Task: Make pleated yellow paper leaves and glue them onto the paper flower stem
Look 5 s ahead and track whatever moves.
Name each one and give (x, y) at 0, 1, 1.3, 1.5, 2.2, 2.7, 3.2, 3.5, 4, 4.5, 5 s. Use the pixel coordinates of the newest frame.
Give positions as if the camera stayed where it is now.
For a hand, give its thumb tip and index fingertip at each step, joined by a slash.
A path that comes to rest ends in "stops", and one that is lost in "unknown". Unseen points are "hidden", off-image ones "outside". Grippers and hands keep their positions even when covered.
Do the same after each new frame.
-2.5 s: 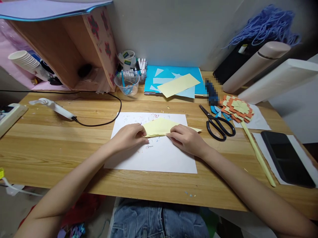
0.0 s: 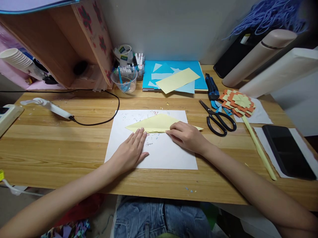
pleated yellow paper leaf: (160, 124) (163, 122) (163, 121) (162, 122) (169, 142) (168, 141) (167, 141) (167, 141) (165, 141) stops
left hand: (148, 152)/(147, 134) (161, 132)/(163, 131) (161, 132)/(164, 128) (158, 132)/(162, 129) (170, 132)/(166, 136) (165, 131)/(164, 133) (160, 132)/(162, 133) (155, 133)/(157, 134) (149, 136)/(154, 135) (137, 136)/(143, 134) (139, 134)/(142, 134)
right hand: (171, 134)/(168, 135) (170, 132)/(169, 133) (169, 132)/(169, 133) (169, 131)/(169, 133) (179, 132)/(175, 132) (171, 131)/(171, 133) (170, 132)/(170, 134) (173, 133)/(171, 136) (172, 134)/(173, 138) stops

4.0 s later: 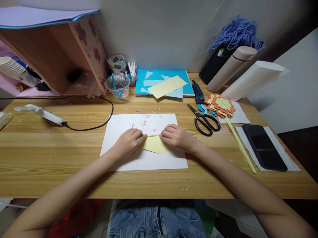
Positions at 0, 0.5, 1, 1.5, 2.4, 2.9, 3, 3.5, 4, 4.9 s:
pleated yellow paper leaf: (157, 143) (155, 143) (154, 142) (155, 143) (161, 142) (161, 141) (161, 142) (161, 140) (161, 139) (159, 134)
left hand: (141, 139)/(146, 137) (131, 139)/(136, 137) (132, 137)/(135, 137) (131, 139)/(133, 139) (160, 145)/(161, 135) (160, 145)/(162, 136) (160, 145)/(163, 136) (161, 145)/(162, 135) (161, 146)/(163, 135) (158, 142)/(159, 129)
right hand: (163, 136)/(164, 140) (163, 136)/(164, 141) (164, 135)/(164, 140) (163, 135)/(164, 138) (166, 136)/(165, 136) (178, 135)/(174, 134) (180, 135)/(175, 134) (189, 134)/(185, 134) (197, 132)/(191, 129) (184, 135)/(177, 125)

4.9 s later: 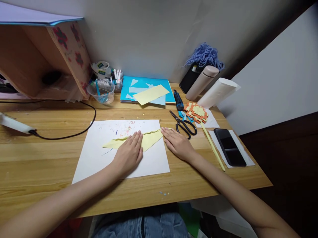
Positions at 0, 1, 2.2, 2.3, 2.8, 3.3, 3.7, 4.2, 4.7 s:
pleated yellow paper leaf: (143, 140) (137, 145) (138, 134) (138, 134) (136, 135) (136, 135) (138, 134) (141, 134) (142, 133)
left hand: (142, 148)/(143, 135) (129, 136)/(132, 135) (137, 141)/(136, 143) (137, 141)/(136, 143) (135, 140)/(130, 143) (135, 141)/(126, 142) (134, 140)/(128, 140) (133, 141)/(142, 141) (134, 141)/(141, 140)
right hand: (166, 140)/(160, 131) (141, 137)/(141, 138) (144, 142)/(141, 146) (144, 142)/(142, 145) (140, 140)/(144, 138) (144, 140)/(148, 136) (152, 139)/(156, 136) (159, 137)/(162, 135) (165, 137)/(170, 135)

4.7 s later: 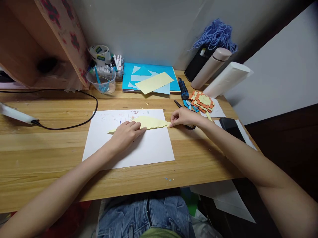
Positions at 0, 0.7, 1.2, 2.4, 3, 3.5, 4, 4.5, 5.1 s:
pleated yellow paper leaf: (146, 123) (146, 123) (143, 124) (139, 124) (139, 125) (140, 124) (142, 120) stops
left hand: (138, 131)/(145, 130) (140, 132)/(145, 130) (138, 131)/(137, 130) (120, 134)/(116, 135) (111, 137)/(105, 135) (134, 130)/(132, 130) (142, 130)/(142, 127) stops
right hand: (169, 126)/(174, 125) (168, 119)/(166, 121) (149, 131)/(145, 132) (149, 131)/(144, 131) (148, 131)/(144, 132) (148, 131)/(144, 131) (146, 128)/(146, 129) stops

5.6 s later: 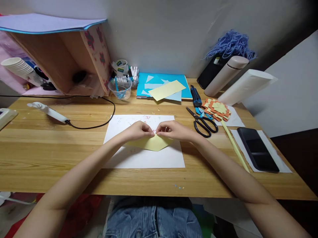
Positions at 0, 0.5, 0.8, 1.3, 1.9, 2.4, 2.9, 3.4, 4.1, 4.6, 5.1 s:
left hand: (155, 135)/(153, 138) (153, 132)/(153, 133) (150, 132)/(151, 135) (148, 137)/(150, 137) (147, 139)/(151, 137) (147, 138)/(151, 135) (147, 138)/(152, 134) (147, 140)/(152, 136) (142, 141)/(145, 134) (137, 145)/(140, 136) (137, 146)/(128, 138)
right hand: (159, 134)/(157, 135) (159, 132)/(158, 133) (158, 132)/(156, 133) (161, 135)/(157, 136) (174, 136)/(168, 133) (185, 134)/(179, 131) (194, 131)/(188, 129) (160, 140)/(151, 134) stops

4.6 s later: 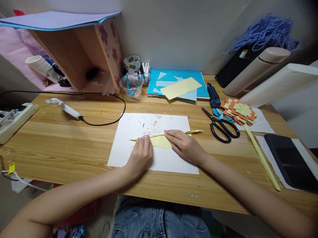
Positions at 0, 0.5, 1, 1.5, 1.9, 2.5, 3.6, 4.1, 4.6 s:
pleated yellow paper leaf: (161, 140) (160, 141) (163, 139) (166, 139) (170, 122) (166, 127) (167, 127) (166, 127) (164, 126)
left hand: (147, 145)/(150, 136) (147, 146)/(138, 138) (154, 129)/(151, 132) (165, 134)/(162, 135) (167, 128)/(168, 130) (160, 131)/(158, 132) (160, 130)/(149, 134) stops
right hand: (173, 142)/(162, 135) (172, 142)/(162, 135) (169, 135)/(165, 135) (168, 136)/(167, 136) (177, 128)/(172, 129) (171, 132)/(170, 133) (186, 133)/(192, 132) (197, 133)/(203, 132) (172, 130)/(169, 130)

